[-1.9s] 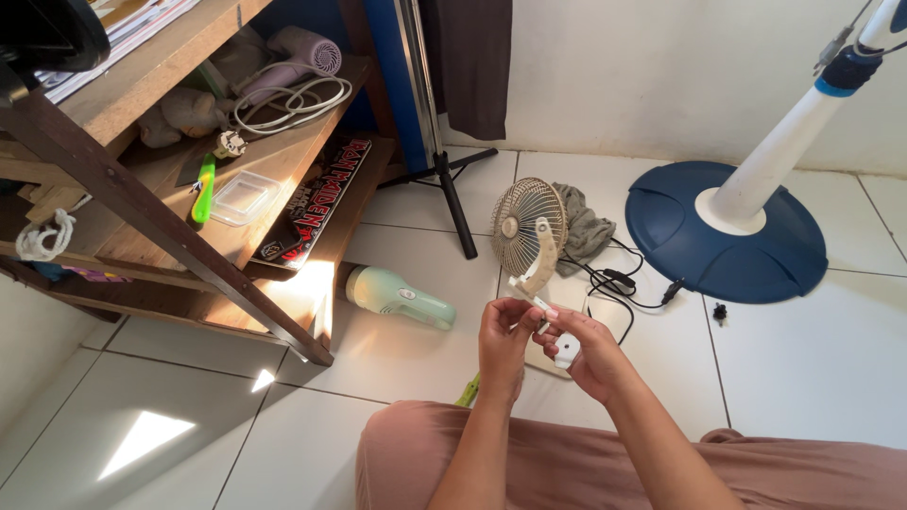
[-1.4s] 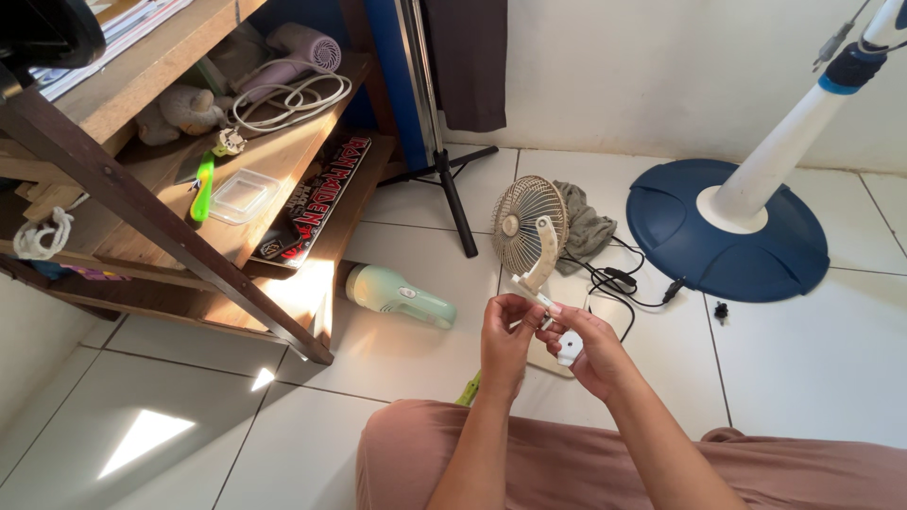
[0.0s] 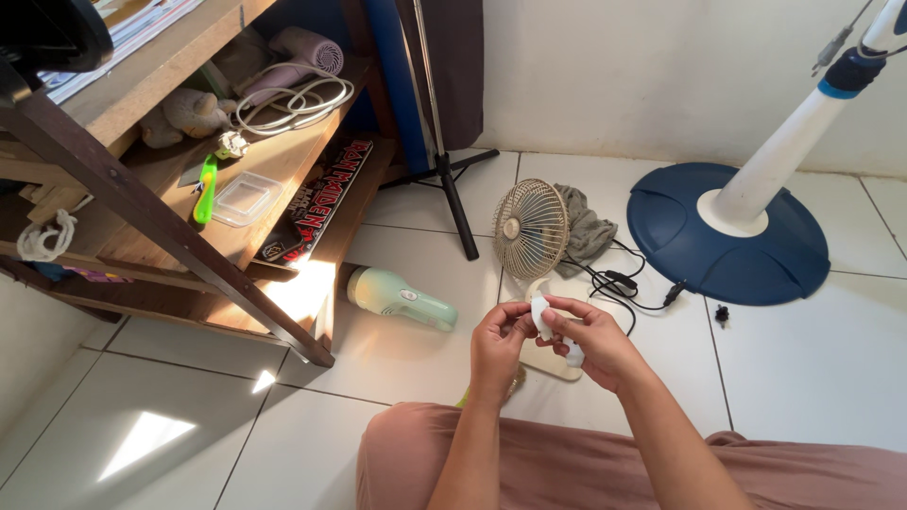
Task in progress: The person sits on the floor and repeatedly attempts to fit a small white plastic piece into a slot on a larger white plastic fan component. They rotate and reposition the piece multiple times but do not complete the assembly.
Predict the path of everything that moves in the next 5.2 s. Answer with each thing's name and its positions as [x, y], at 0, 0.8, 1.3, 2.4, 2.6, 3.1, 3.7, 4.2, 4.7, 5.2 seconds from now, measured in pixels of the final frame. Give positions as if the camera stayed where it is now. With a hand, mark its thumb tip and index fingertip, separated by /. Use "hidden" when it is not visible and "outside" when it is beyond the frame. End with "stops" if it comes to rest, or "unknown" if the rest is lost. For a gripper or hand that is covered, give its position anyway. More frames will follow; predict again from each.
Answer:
left hand: [532, 314]/[534, 307] [533, 315]/[534, 299] [519, 304]/[518, 298] [516, 299]/[518, 300] [521, 306]/[517, 299] [529, 312]/[520, 300] [515, 301]/[520, 299] [522, 309]/[513, 296] [524, 312]/[517, 300] [516, 301]/[518, 298]

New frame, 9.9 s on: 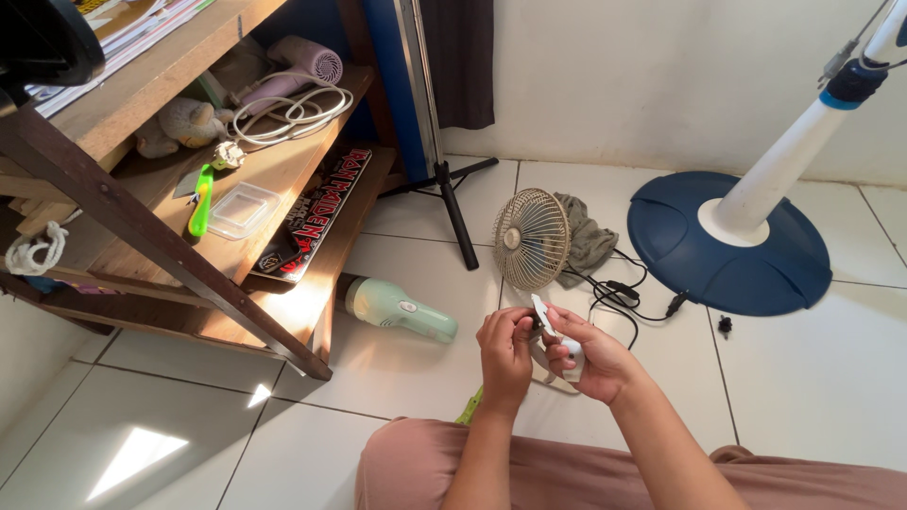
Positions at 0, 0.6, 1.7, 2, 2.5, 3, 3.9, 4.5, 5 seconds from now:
white plastic U-shaped fan bracket: [547, 323] [547, 322] [548, 320] [546, 322] [545, 322] [547, 321] [545, 318] [534, 324] [496, 320]
left hand: [529, 318]/[531, 311] [530, 323]/[523, 308] [535, 326]/[530, 306] [526, 320]/[528, 311] [526, 321]/[530, 305] [533, 324]/[534, 315] [503, 329]/[511, 308] [526, 317]/[539, 335] [496, 310]/[508, 318]
right hand: [556, 313]/[539, 306] [554, 312]/[538, 302] [555, 311]/[541, 307] [553, 315]/[537, 304] [553, 314]/[536, 307] [555, 310]/[541, 308] [557, 310]/[546, 298] [542, 352]/[530, 343] [562, 333]/[553, 316]

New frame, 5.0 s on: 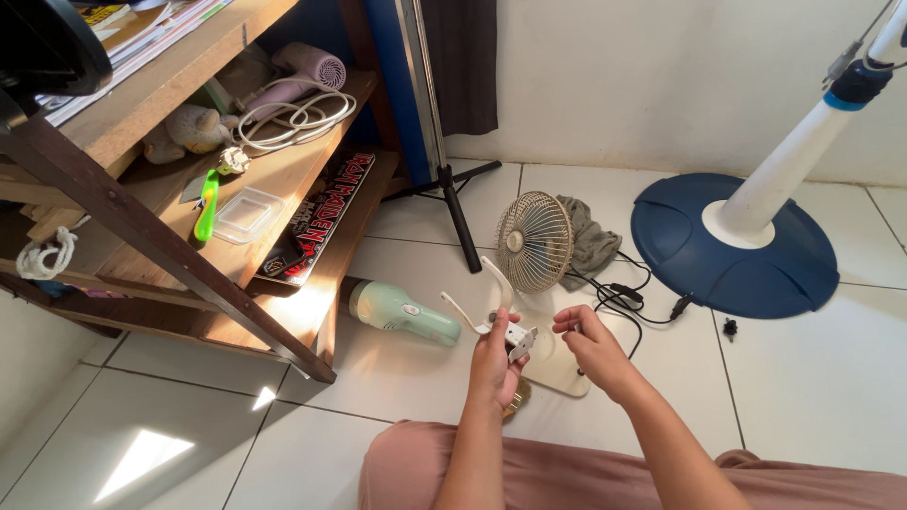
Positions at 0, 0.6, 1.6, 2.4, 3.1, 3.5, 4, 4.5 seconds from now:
white plastic U-shaped fan bracket: [499, 323] [492, 317] [512, 319] [511, 320] [525, 317] [525, 315] [552, 319] [557, 316]
left hand: [499, 312]/[511, 321] [518, 322]/[508, 313] [527, 318]/[520, 302] [531, 319]/[532, 318] [560, 336]/[559, 330] [558, 333]/[556, 332] [580, 335]/[580, 336] [583, 336]/[587, 339]
right hand: [565, 335]/[556, 319] [555, 331]/[556, 310] [549, 328]/[548, 309] [552, 325]/[553, 312] [568, 328]/[566, 302] [591, 324]/[602, 300] [598, 336]/[598, 320] [601, 338]/[596, 330]

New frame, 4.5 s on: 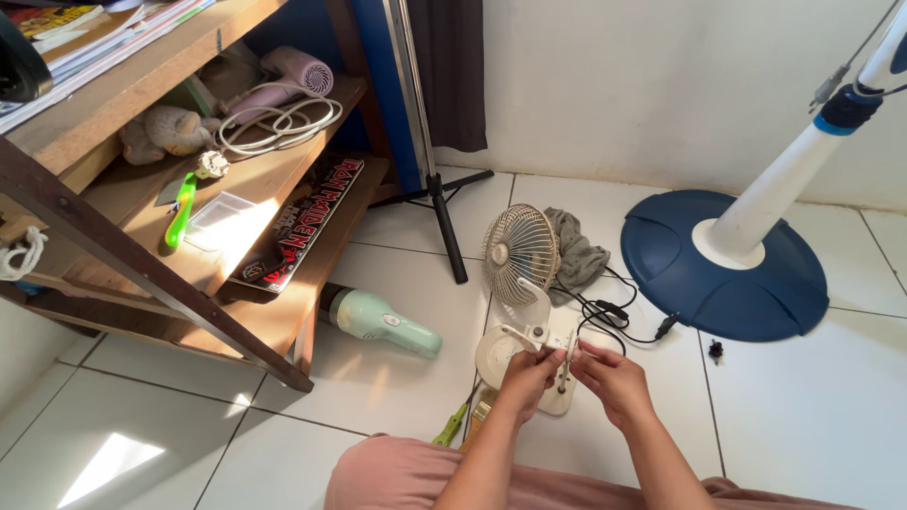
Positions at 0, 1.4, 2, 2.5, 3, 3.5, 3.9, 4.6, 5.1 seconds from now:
right hand: [582, 355]/[578, 346] [561, 381]/[569, 355] [567, 373]/[570, 353] [565, 376]/[574, 349] [573, 372]/[576, 347] [577, 368]/[577, 346] [590, 362]/[591, 351] [586, 353]/[591, 343] [584, 352]/[587, 340]

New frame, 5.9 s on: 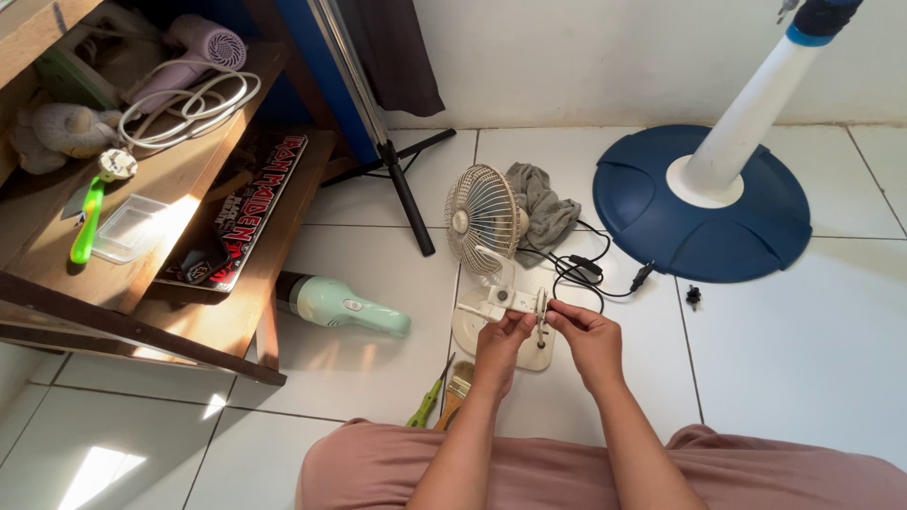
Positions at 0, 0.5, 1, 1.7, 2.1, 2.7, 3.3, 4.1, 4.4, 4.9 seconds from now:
white plastic U-shaped fan bracket: [506, 296] [505, 300] [513, 299] [511, 306] [511, 309] [511, 310] [504, 315] stops
left hand: [533, 317]/[535, 316] [535, 320]/[534, 311] [533, 316]/[539, 319] [528, 321]/[535, 319] [528, 322]/[533, 319] [532, 324]/[532, 312] [532, 331]/[535, 326] [539, 340]/[529, 319] stops
right hand: [550, 316]/[553, 303] [551, 317]/[553, 306] [558, 321]/[559, 310] [559, 323]/[560, 310] [560, 324]/[559, 308] [557, 320]/[557, 309] [550, 333]/[551, 318] [546, 335]/[547, 319] [549, 329]/[551, 318] [552, 317]/[551, 327]

